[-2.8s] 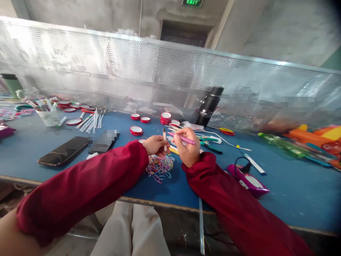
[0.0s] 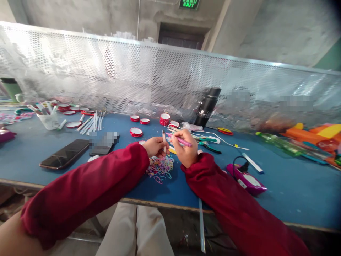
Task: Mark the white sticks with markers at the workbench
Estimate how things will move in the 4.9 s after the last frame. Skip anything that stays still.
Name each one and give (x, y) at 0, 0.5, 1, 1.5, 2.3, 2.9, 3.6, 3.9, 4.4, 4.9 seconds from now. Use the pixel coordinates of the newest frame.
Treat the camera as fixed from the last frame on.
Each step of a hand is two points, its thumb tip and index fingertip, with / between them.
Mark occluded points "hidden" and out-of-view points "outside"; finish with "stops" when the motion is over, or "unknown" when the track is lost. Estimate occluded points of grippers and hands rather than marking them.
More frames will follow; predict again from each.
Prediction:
right hand: (173, 137)/(173, 136) (173, 137)/(174, 137) (174, 137)/(174, 132) (177, 137)/(174, 137) (175, 138)/(175, 135) (176, 137)/(178, 140) stops

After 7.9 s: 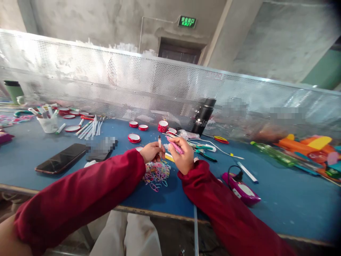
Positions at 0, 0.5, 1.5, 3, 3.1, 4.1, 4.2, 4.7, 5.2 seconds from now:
pink marker: (175, 146) (179, 146) (167, 150) (179, 145) (179, 145) (177, 145) stops
white stick with dark tip: (160, 144) (154, 139) (141, 122) (164, 144) stops
left hand: (162, 150)/(164, 150) (156, 137)/(158, 143) (144, 120)/(147, 125) (168, 146)/(169, 149) stops
right hand: (170, 145)/(170, 141) (174, 141)/(170, 140) (155, 155)/(157, 151) (174, 143)/(175, 144) (174, 142)/(176, 144) (172, 143)/(173, 145) stops

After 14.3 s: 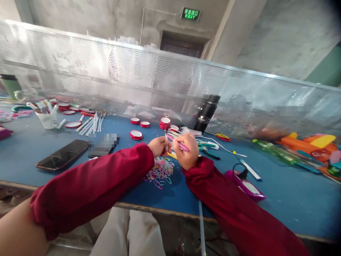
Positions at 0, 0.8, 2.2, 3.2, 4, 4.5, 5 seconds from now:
pink marker: (180, 144) (180, 143) (180, 141) (179, 137) (179, 136) (178, 139) (180, 141)
white stick with dark tip: (166, 139) (166, 139) (165, 139) (166, 136) (167, 132) (165, 134) (167, 138)
left hand: (170, 141)/(171, 146) (167, 141)/(170, 145) (167, 142)/(170, 145) (169, 142)/(173, 143) (170, 135)/(174, 139) (170, 136)/(171, 139) (173, 142)/(176, 142)
right hand: (175, 141)/(176, 143) (176, 140)/(177, 142) (176, 139)/(177, 140) (169, 144)/(172, 133) (170, 144)/(173, 133) (170, 145)/(173, 135) (173, 143)/(175, 137)

